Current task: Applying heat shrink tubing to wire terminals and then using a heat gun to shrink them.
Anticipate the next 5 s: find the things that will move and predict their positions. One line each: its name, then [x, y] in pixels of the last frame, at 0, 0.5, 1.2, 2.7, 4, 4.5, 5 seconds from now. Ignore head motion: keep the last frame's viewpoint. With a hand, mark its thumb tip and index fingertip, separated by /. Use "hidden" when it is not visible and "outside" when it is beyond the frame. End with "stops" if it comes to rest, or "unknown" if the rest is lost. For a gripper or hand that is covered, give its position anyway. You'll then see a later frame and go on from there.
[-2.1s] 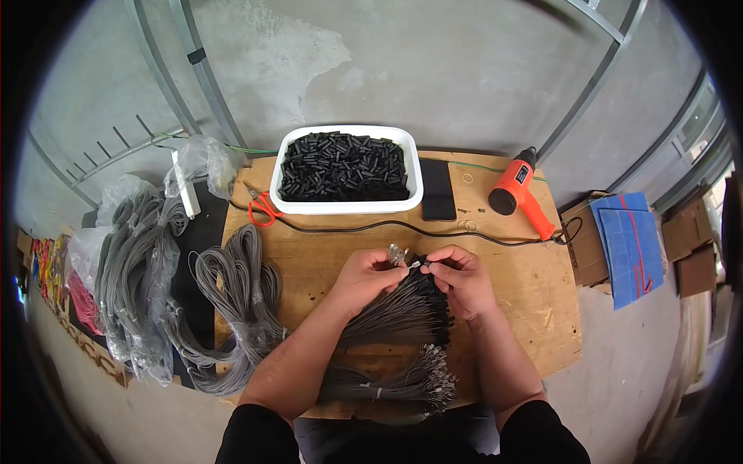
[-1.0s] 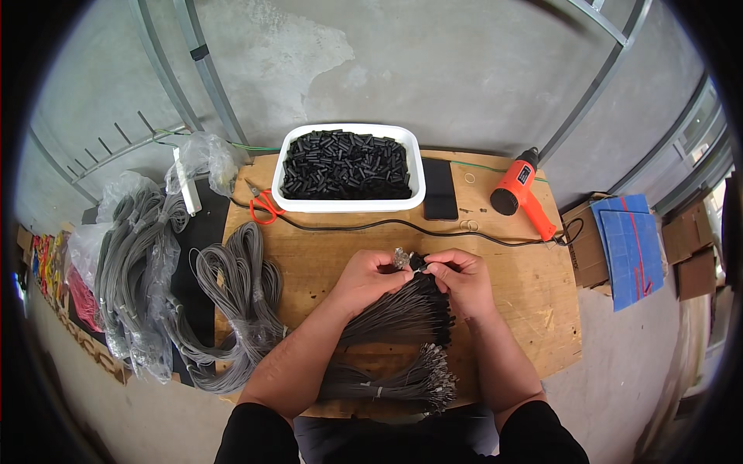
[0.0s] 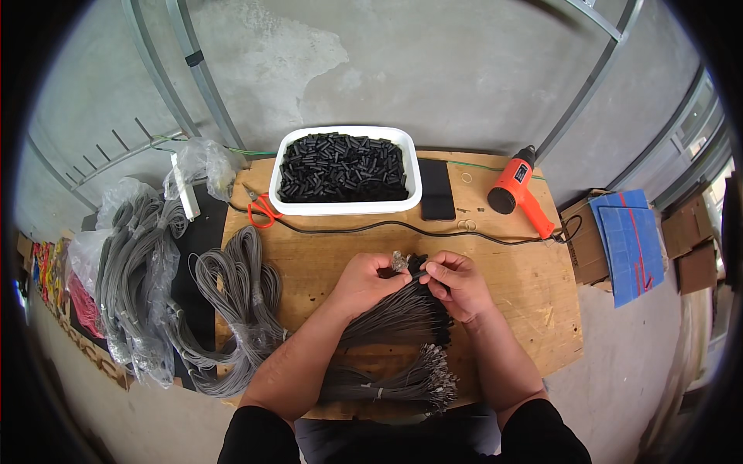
handful of black heat shrink tubes: [445, 285] [450, 276] [458, 263] [455, 271] [449, 270] [451, 265] [446, 283]
black heat shrink tube: hidden hidden hidden [445, 247] [422, 270] [429, 266] [424, 272]
right hand: [432, 264]/[426, 266] [441, 254]/[435, 251] [458, 241]/[449, 239] [450, 248]/[439, 245] [429, 271]/[425, 266] [434, 263]/[429, 255] [436, 260]/[428, 263]

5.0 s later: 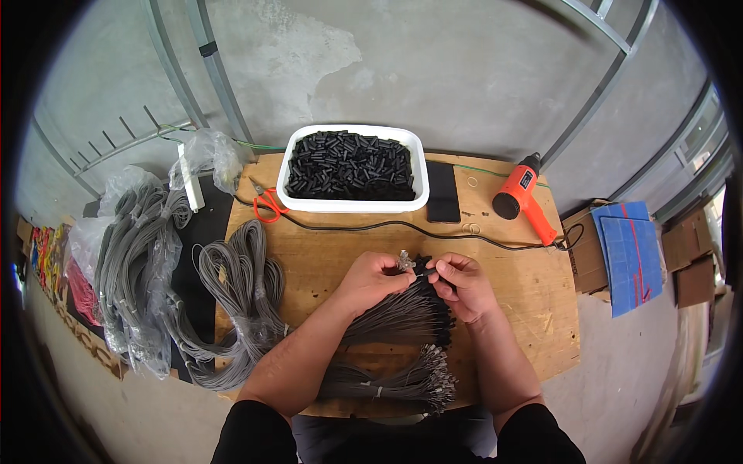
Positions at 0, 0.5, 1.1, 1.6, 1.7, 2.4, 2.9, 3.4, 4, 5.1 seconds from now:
handful of black heat shrink tubes: [448, 284] [448, 284] [446, 277] [445, 271] [445, 273] [465, 267] [461, 275] [448, 268] [452, 270] [452, 281]
black heat shrink tube: hidden hidden hidden hidden hidden [457, 250] [446, 253] [425, 266] [427, 265] [435, 268]
right hand: [440, 261]/[431, 264] [438, 261]/[431, 265] [439, 259]/[432, 254] [423, 273]/[425, 271] [424, 273]/[425, 271] [461, 248]/[458, 245] [459, 249]/[449, 246] [432, 267]/[430, 259] [433, 266]/[427, 259] [447, 256]/[436, 261]

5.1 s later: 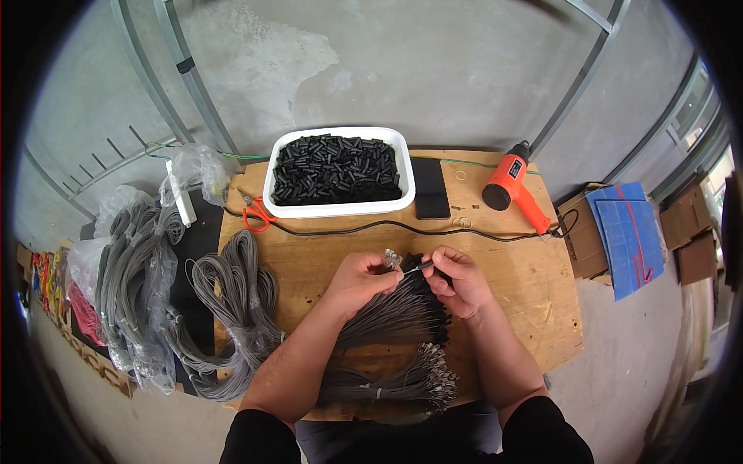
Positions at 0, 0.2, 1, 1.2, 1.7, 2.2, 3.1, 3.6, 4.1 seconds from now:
handful of black heat shrink tubes: [445, 277] [440, 280] [436, 269] [435, 266] [441, 267] stops
right hand: [437, 252]/[427, 258] [432, 255]/[424, 262] [434, 254]/[431, 252] [418, 269]/[414, 259] [419, 266]/[417, 262] [418, 269]/[418, 268] [424, 265]/[422, 255] stops

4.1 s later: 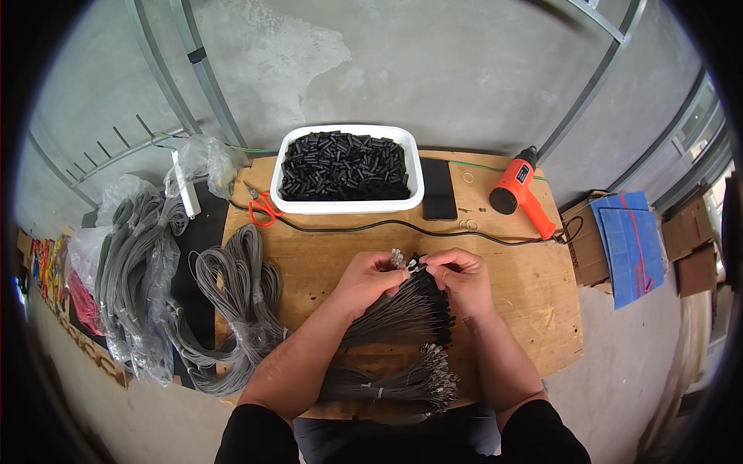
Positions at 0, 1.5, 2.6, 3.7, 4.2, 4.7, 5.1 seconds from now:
handful of black heat shrink tubes: [452, 268] [446, 284] [445, 269] [454, 275] [450, 266] stops
black heat shrink tube: hidden hidden hidden [441, 259] [426, 265] stops
right hand: [431, 267]/[429, 260] [437, 259]/[427, 265] [425, 268]/[420, 263] [448, 252]/[439, 251] [431, 269]/[430, 258] stops

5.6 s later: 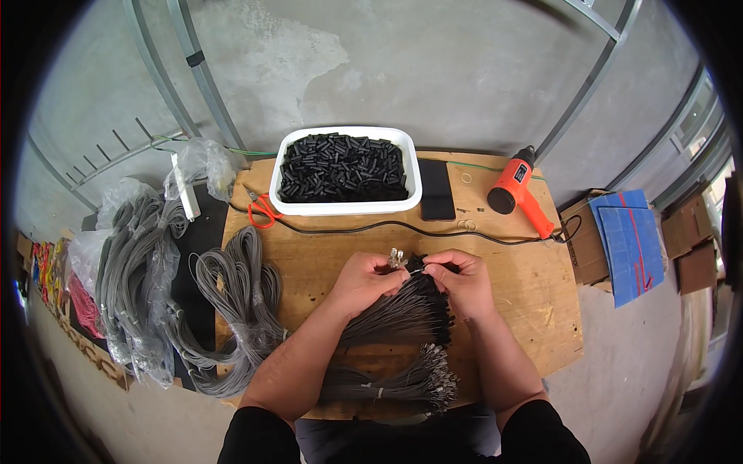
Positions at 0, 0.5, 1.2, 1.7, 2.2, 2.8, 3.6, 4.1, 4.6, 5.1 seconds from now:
handful of black heat shrink tubes: [450, 268] [450, 279] [446, 287] [446, 278] [446, 270] [448, 271] [457, 263] [468, 260] [459, 268] [452, 263]
right hand: [428, 267]/[425, 260] [439, 257]/[430, 259] [435, 265]/[428, 268] [444, 254]/[438, 250] [430, 274]/[419, 263] [424, 277]/[423, 271] [457, 245]/[450, 240] [473, 240]/[465, 238] [460, 243]/[457, 245] [437, 262]/[435, 254]

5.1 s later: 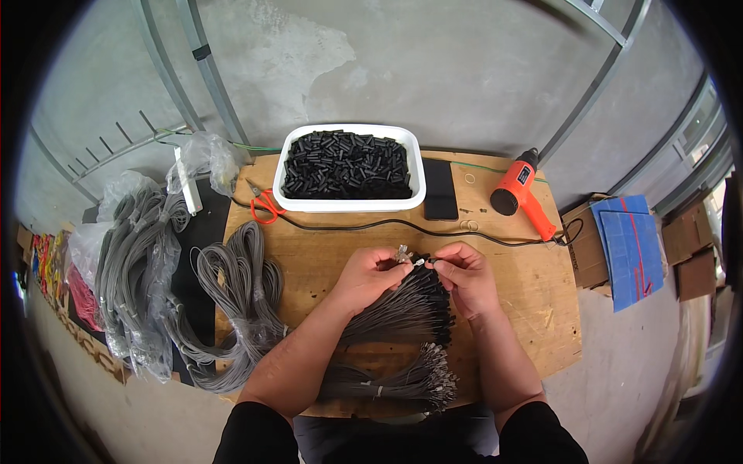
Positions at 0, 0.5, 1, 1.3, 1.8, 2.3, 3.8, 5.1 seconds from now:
handful of black heat shrink tubes: [454, 263] [455, 267] [456, 269] [455, 268] [452, 276] [449, 283] [447, 271] hidden
right hand: [439, 262]/[437, 253] [435, 266]/[433, 256] [432, 267]/[431, 259] [431, 268]/[431, 262] [440, 261]/[441, 259] [443, 258]/[436, 263] [426, 272]/[424, 267] [467, 242]/[467, 232]

